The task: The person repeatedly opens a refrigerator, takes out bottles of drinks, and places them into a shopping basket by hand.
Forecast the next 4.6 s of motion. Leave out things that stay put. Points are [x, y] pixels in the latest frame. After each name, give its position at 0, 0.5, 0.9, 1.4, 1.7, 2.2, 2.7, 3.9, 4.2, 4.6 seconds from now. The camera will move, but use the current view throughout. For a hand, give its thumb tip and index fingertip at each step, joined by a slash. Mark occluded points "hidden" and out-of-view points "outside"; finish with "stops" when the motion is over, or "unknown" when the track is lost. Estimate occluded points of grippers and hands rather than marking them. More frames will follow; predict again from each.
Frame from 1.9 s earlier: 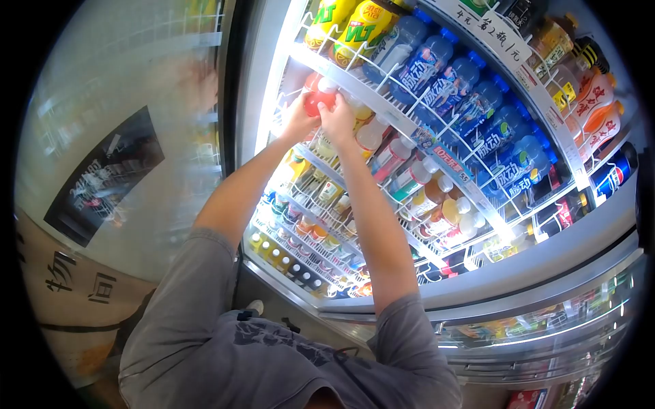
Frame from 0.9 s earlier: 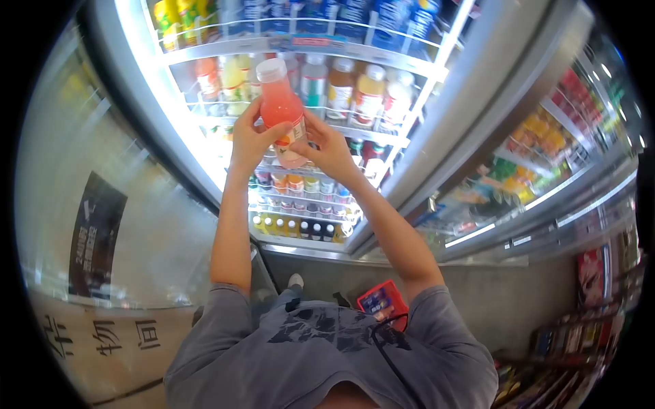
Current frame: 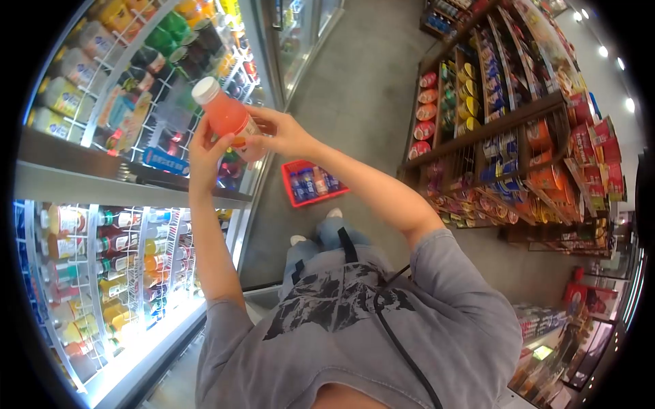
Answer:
coral red drink bottle: [231, 121] [301, 113] [314, 141] [321, 159] [323, 171] [327, 177] [328, 176] [332, 180] stops
glass refrigerator door: [179, 378] [179, 378] [179, 378] [179, 378] [179, 378] [179, 378] [179, 378] [179, 378] [179, 378] [117, 319]
left hand: [231, 135]/[218, 108] [303, 119]/[292, 108] [315, 143]/[308, 137] [322, 161]/[319, 157] [323, 172]/[321, 171] [328, 178]/[325, 178] [329, 180]/[325, 180] [139, 202]/[132, 206] [143, 202]/[144, 205] [144, 211]/[155, 218]
right hand: [249, 142]/[242, 106] [312, 127]/[308, 112] [318, 148]/[317, 138] [324, 162]/[324, 157] [325, 173]/[325, 169] [328, 178]/[328, 177] [331, 178]/[332, 177] [159, 175]/[152, 165] [129, 201]/[124, 193] [120, 187]/[114, 181]

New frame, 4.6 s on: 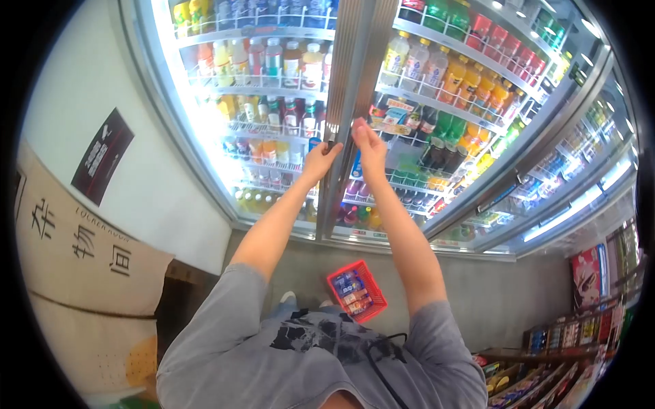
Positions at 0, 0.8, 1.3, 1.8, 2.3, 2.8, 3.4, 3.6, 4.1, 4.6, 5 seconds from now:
pale yellow drink bottle: [222, 63] [222, 63] [222, 63] [222, 63] [222, 63] [222, 63] [222, 60] [218, 60] [221, 60] [303, 73] [399, 131]
glass refrigerator door: [256, 112] [231, 160] [166, 174] [104, 173] stops
left hand: [339, 145]/[331, 153] [331, 168]/[330, 146] [248, 172]/[245, 159] [231, 124]/[233, 121] [229, 104]/[229, 103] [209, 68]/[207, 65] [226, 51]/[220, 51] [222, 55]/[217, 52] [221, 52]/[217, 47] [309, 66]/[305, 55] [407, 128]/[405, 114]
right hand: [361, 128]/[360, 121] [308, 175]/[302, 171] [237, 216]/[233, 212] [262, 128]/[256, 130] [249, 95]/[245, 97] [233, 65]/[234, 64] [230, 58]/[234, 53] [227, 63]/[232, 55] [220, 71]/[229, 52] [299, 89]/[312, 69] [392, 146]/[413, 130]

